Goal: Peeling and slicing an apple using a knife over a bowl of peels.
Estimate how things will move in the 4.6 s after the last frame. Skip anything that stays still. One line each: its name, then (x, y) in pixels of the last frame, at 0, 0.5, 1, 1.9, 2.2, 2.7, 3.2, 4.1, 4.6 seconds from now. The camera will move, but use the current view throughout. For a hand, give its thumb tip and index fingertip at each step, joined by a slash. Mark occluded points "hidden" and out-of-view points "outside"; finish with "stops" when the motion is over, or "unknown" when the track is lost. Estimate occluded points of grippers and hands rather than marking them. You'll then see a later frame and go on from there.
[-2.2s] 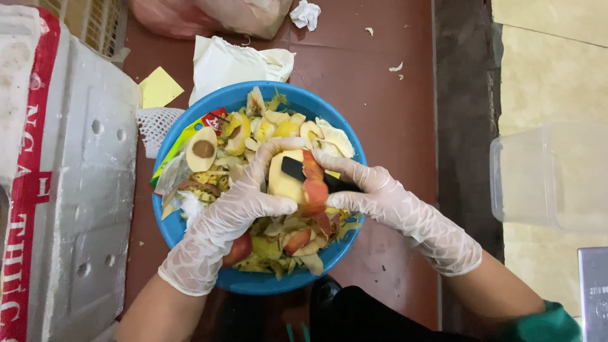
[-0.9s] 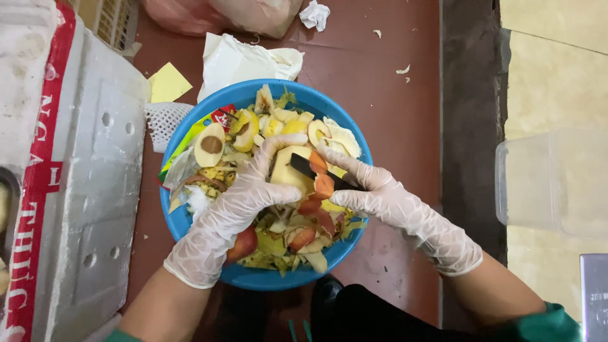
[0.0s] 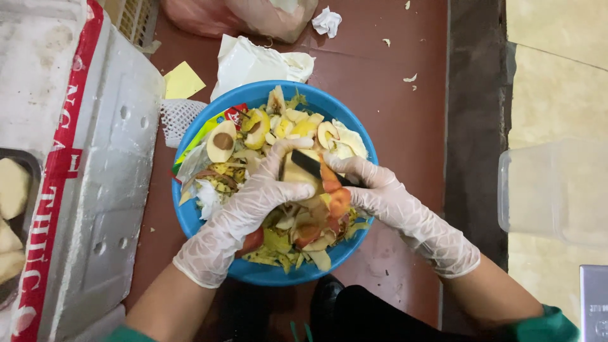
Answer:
apple: (303, 172) (299, 178) (298, 174) (295, 175) (298, 177) (293, 173) stops
black-bladed knife: (334, 177) (331, 179) (329, 176) (331, 181) (336, 177) (327, 175) (332, 183) (324, 186) (326, 177)
left hand: (322, 195)/(313, 145) (315, 207)/(309, 141) (322, 198)/(307, 148) (301, 202)/(299, 143) (305, 206)/(297, 140) (302, 193)/(294, 144) (308, 202)/(299, 143) (313, 200)/(299, 143) (313, 199)/(293, 139)
right hand: (320, 192)/(325, 150) (323, 192)/(326, 158) (322, 201)/(320, 157) (329, 193)/(317, 152) (335, 189)/(324, 157) (325, 191)/(317, 156) (324, 196)/(319, 155) (309, 202)/(311, 152) (314, 194)/(315, 154)

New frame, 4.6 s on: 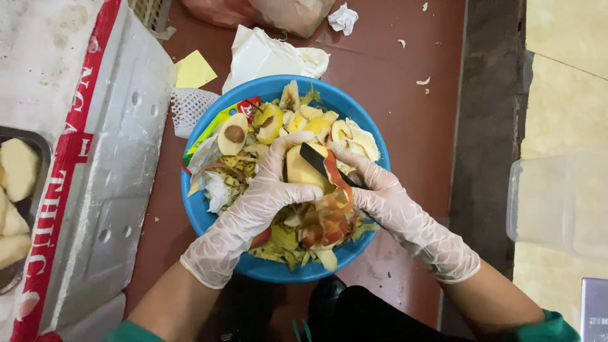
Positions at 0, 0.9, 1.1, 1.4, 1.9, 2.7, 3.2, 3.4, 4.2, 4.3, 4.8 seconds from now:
apple: (309, 169) (307, 169) (307, 172) (307, 167) (302, 159) (305, 165) (302, 168) (302, 171) (307, 172) (309, 171) (309, 167)
left hand: (330, 197)/(312, 135) (328, 189)/(310, 142) (327, 184)/(310, 139) (325, 184)/(310, 136) (318, 179)/(298, 134) (330, 184)/(307, 141) (313, 183)/(301, 141) (311, 186)/(301, 143) (320, 188)/(312, 138) (324, 186)/(315, 139) (323, 190)/(307, 136)
right hand: (329, 192)/(332, 151) (326, 187)/(329, 149) (327, 191)/(328, 152) (326, 191)/(328, 151) (321, 195)/(323, 147) (321, 186)/(325, 152) (336, 188)/(331, 148) (341, 187)/(332, 152) (329, 197)/(333, 147) (333, 197)/(337, 145) (324, 192)/(327, 150)

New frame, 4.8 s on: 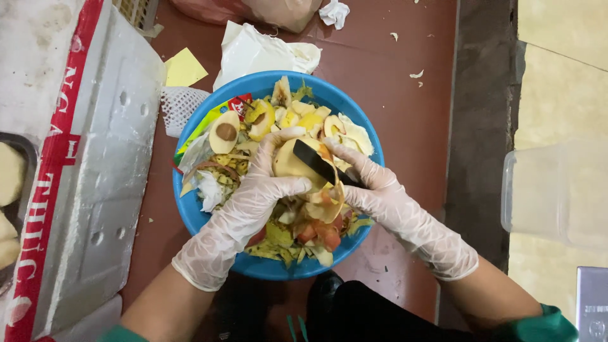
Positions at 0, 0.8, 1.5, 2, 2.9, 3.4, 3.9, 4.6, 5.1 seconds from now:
apple: (300, 163) (302, 162) (305, 168) (300, 162) (296, 156) (299, 158) (288, 155) (273, 161) (257, 155)
black-bladed knife: (337, 175) (334, 176) (338, 169) (332, 175) (327, 178) (337, 183) (363, 182) (356, 157) (372, 171)
left hand: (315, 186)/(298, 133) (317, 188)/(305, 133) (323, 200)/(299, 133) (318, 188)/(291, 130) (321, 180)/(288, 122) (334, 178)/(286, 125) (302, 182)/(272, 125) (244, 145)/(259, 135) (231, 137)/(251, 135)
right hand: (316, 188)/(319, 145) (333, 190)/(329, 145) (331, 189)/(333, 153) (322, 193)/(327, 143) (318, 197)/(321, 147) (313, 170)/(318, 127) (345, 159)/(333, 136) (362, 174)/(354, 125) (367, 187)/(364, 146)

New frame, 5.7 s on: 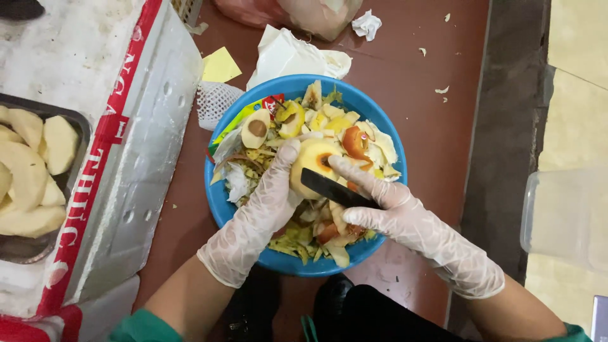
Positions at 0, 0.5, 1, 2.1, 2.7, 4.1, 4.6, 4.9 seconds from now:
apple: (316, 167) (321, 170) (329, 177) (311, 157) (322, 162) (317, 153) (329, 158) (336, 161)
black-bladed knife: (349, 198) (346, 191) (353, 179) (392, 187) (378, 214) (386, 189) (372, 204) (369, 203)
left hand: (295, 140)/(316, 132) (305, 150)/(319, 133) (318, 153)/(318, 140) (289, 135)/(309, 139) (297, 133)/(327, 137) (299, 134)/(312, 138) (314, 146)/(320, 130) (318, 150)/(326, 131)
right hand: (347, 214)/(333, 160) (332, 209)/(334, 148) (338, 195)/(342, 145) (385, 170)/(371, 151) (362, 210)/(349, 152) (386, 180)/(369, 127) (371, 188)/(362, 141) (368, 191)/(359, 140)

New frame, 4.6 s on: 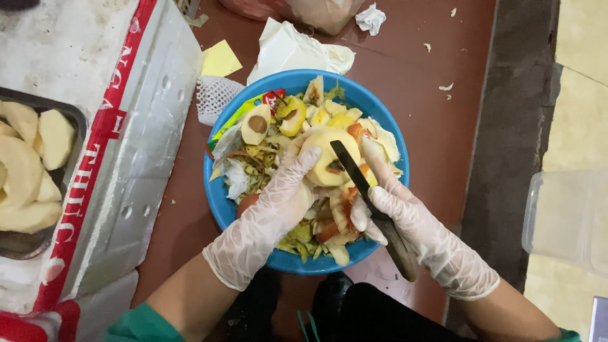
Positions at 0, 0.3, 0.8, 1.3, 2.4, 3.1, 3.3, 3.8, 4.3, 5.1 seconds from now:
apple: (330, 158) (336, 161) (331, 155) (327, 166) (323, 176) (330, 160) (332, 160) (336, 164) (325, 163) (333, 163)
black-bladed knife: (373, 206) (370, 205) (377, 206) (352, 197) (362, 212) (365, 208) (365, 208) (365, 211) (356, 212) (353, 202)
left hand: (314, 145)/(320, 129) (318, 150)/(327, 130) (311, 144)/(321, 123) (308, 145)/(321, 133) (330, 148)/(331, 145) (313, 141)/(322, 131) (311, 142)/(323, 130) (316, 149)/(323, 135) (347, 178)/(325, 134) (350, 165)/(323, 134)
right hand: (372, 190)/(364, 140) (369, 193)/(360, 140) (376, 200)/(364, 142) (347, 216)/(339, 166) (360, 222)/(341, 180) (362, 197)/(353, 137) (360, 199)/(357, 137) (354, 196)/(351, 137) (345, 209)/(348, 148) (343, 199)/(350, 146)

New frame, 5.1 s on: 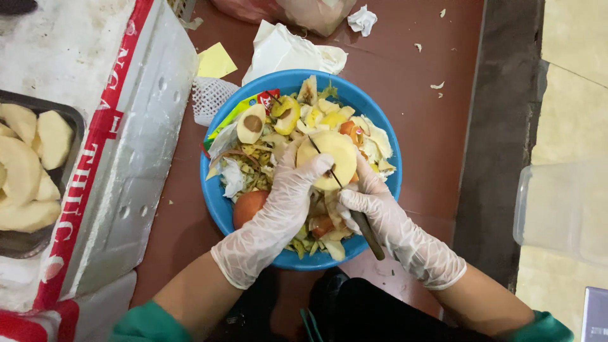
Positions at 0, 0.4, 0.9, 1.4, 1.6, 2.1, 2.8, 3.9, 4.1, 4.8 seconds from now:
apple: (327, 160) (328, 159) (330, 164) (325, 168) (327, 172) (331, 175) (302, 184) (306, 194) (308, 196) (321, 176)
black-bladed knife: (347, 197) (349, 195) (348, 196) (346, 201) (347, 202) (351, 209) (372, 199) (341, 226) (346, 226) (383, 238)
peeled apple half: hidden hidden hidden hidden hidden hidden (353, 159) (366, 168) stops
left hand: (343, 161)/(317, 133) (345, 166)/(320, 135) (348, 165)/(318, 135) (325, 161)/(318, 144) (331, 167)/(321, 145) (327, 170)/(327, 149) (294, 175)/(305, 153) (295, 163)/(325, 159) (299, 164)/(326, 156) (301, 160)/(311, 143)
right hand: (337, 194)/(342, 143) (338, 193)/(345, 142) (338, 194)/(344, 148) (336, 197)/(342, 149) (338, 196)/(341, 151) (343, 198)/(345, 157) (378, 178)/(364, 204) (342, 246)/(343, 186) (344, 241)/(344, 182) (369, 208)/(357, 160)

